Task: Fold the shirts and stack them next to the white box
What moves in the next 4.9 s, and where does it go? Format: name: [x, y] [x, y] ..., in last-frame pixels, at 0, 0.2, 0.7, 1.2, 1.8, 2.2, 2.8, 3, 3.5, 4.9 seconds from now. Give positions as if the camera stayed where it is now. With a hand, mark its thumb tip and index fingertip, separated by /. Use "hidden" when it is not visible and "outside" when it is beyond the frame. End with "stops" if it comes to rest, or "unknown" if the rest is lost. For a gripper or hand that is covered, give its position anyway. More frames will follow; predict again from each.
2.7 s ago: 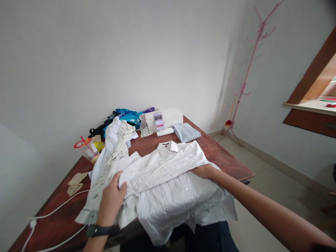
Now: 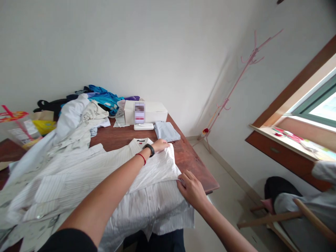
left hand: [171, 145]/[166, 148] [168, 142]/[164, 146] [169, 144]/[167, 146] [163, 171]/[166, 158] [84, 201]/[88, 184] [83, 203]/[88, 186] [79, 208]/[85, 194] [80, 208]/[85, 192] [82, 208]/[87, 192] [40, 187]/[59, 169]
right hand: [179, 180]/[178, 182] [185, 178]/[183, 182] [189, 178]/[187, 178] [175, 184]/[170, 171] [153, 166]/[154, 154] [158, 155]/[161, 148] stops

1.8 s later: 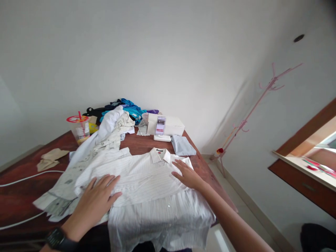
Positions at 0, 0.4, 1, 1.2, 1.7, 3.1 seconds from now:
left hand: [117, 192]/[120, 179] [117, 193]/[120, 180] [115, 196]/[119, 186] [115, 197]/[119, 185] [116, 197]/[120, 184] [92, 172]/[103, 162]
right hand: [173, 174]/[173, 163] [176, 166]/[178, 159] stops

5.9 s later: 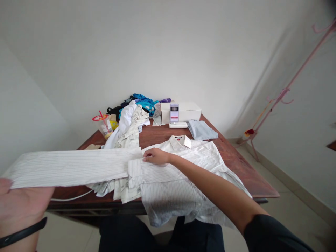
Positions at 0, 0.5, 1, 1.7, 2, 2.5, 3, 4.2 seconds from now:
white striped shirt: [176, 178] [175, 178] [183, 178] [189, 176] [186, 175] [186, 176] [186, 179] [190, 176]
right hand: [144, 160]/[146, 161] [144, 157]/[144, 155] [155, 151]/[154, 149] [211, 146]/[209, 145] [219, 140]/[217, 139] [214, 153]/[213, 152] [215, 156]/[217, 152] [215, 150]/[215, 150]

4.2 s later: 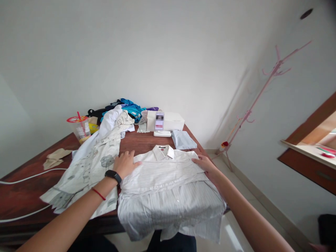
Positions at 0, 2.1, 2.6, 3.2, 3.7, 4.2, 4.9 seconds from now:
white striped shirt: [168, 187] [158, 183] [156, 185] [154, 186] [152, 186] [152, 181] [153, 178]
left hand: [140, 161]/[133, 152] [168, 145]/[163, 141] [163, 150]/[160, 143] [167, 153]/[160, 137] [168, 177]/[174, 166] [164, 156]/[163, 151] [157, 154]/[156, 151]
right hand: [193, 160]/[193, 160] [165, 162]/[168, 157] [198, 223]/[198, 218] [176, 200]/[176, 198] [173, 227]/[161, 198] [170, 201]/[158, 186] [157, 156]/[158, 162]

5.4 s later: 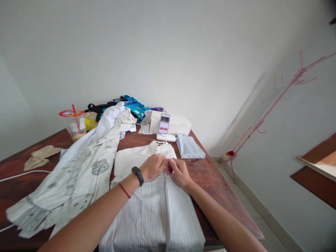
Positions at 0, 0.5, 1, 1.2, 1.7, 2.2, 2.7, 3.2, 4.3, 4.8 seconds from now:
white striped shirt: [152, 195] [152, 198] [152, 197] [151, 197] [156, 201] [160, 198] [155, 200] [157, 198] [154, 199] [153, 199]
left hand: [170, 159]/[168, 172] [173, 166]/[165, 173] [170, 164]/[167, 172] [171, 165]/[167, 173] [170, 156]/[168, 168] outside/[188, 225] outside [182, 238]/outside unknown
right hand: [171, 160]/[169, 171] [168, 166]/[175, 179] [167, 163]/[173, 177] [166, 165]/[171, 178] [176, 156]/[169, 165] [164, 170]/[164, 158] [162, 176]/[160, 162] [163, 174]/[159, 162] unknown

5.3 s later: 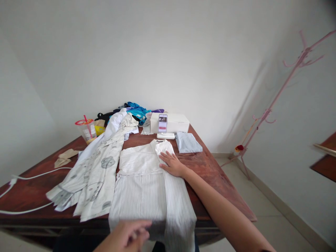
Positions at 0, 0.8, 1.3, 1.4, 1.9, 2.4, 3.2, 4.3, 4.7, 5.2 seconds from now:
white striped shirt: [152, 188] [151, 188] [156, 190] [157, 190] [165, 194] [167, 191] [172, 188] [170, 186] stops
left hand: [139, 221]/[144, 212] [128, 162]/[126, 160] [148, 150]/[151, 146] [156, 150]/[159, 145] [170, 164]/[168, 153] [147, 221]/[147, 211] [205, 229]/[210, 228] [154, 143]/[152, 145] [156, 141]/[151, 145] [167, 157]/[170, 148]

